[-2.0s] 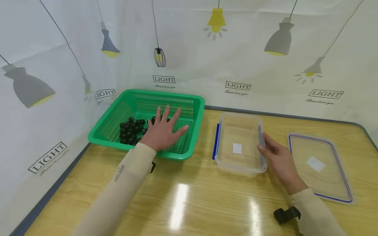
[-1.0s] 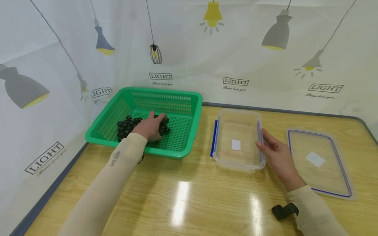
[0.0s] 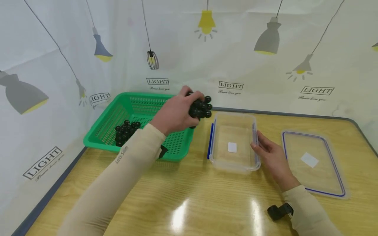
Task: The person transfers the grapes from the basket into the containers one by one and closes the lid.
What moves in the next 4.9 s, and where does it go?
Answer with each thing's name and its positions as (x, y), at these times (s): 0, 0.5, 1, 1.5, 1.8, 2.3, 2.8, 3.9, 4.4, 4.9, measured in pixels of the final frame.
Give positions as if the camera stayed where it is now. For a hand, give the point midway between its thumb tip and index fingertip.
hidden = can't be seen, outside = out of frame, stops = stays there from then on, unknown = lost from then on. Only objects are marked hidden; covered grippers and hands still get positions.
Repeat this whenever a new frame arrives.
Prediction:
bunch of dark grapes: (195, 109) (238, 129) (234, 131) stops
left hand: (201, 111) (243, 129) (237, 132) (238, 132) (242, 133) (238, 131) (242, 130) (239, 119) (154, 112) (137, 127)

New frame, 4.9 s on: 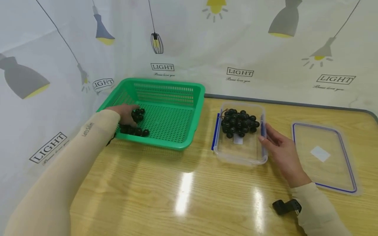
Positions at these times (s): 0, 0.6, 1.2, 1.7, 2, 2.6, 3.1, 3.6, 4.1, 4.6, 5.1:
bunch of dark grapes: (133, 123) (134, 123) (135, 123) (135, 117) (147, 96) (240, 120) (248, 137) (245, 142) (244, 145) stops
left hand: (141, 116) (142, 115) (142, 116) (143, 107) (156, 86) (245, 107) (257, 128) (255, 140) (252, 144) (255, 145) (253, 147)

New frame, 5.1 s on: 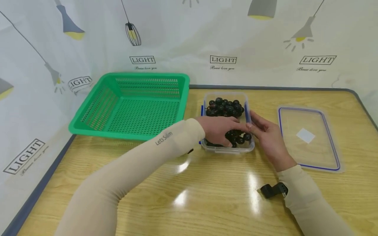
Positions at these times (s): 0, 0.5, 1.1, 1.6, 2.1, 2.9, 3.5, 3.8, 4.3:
clear lid with blue seal: (308, 137) (308, 137) (308, 137) (308, 137) (308, 137) (309, 138) (291, 112) (256, 103) (225, 106)
left hand: (240, 137) (242, 142) (241, 140) (259, 113) (301, 113) (288, 124) (269, 104) (235, 96) (202, 95)
right hand: (246, 116) (247, 116) (246, 117) (262, 113) (340, 116) (334, 124) unknown

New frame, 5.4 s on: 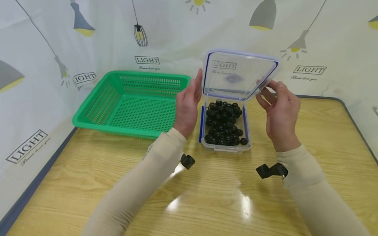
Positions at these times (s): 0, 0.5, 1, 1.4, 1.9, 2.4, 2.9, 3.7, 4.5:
clear lid with blue seal: (237, 75) (237, 93) (231, 109) (228, 117) stops
left hand: (199, 79) (204, 91) (205, 103) (206, 110) (207, 113) stops
right hand: (267, 82) (259, 92) (251, 100) (246, 110) (244, 112) stops

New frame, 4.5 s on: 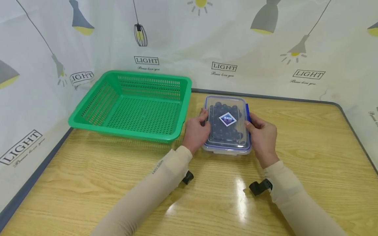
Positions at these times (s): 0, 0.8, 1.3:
left hand: (208, 116) (200, 120) (204, 117)

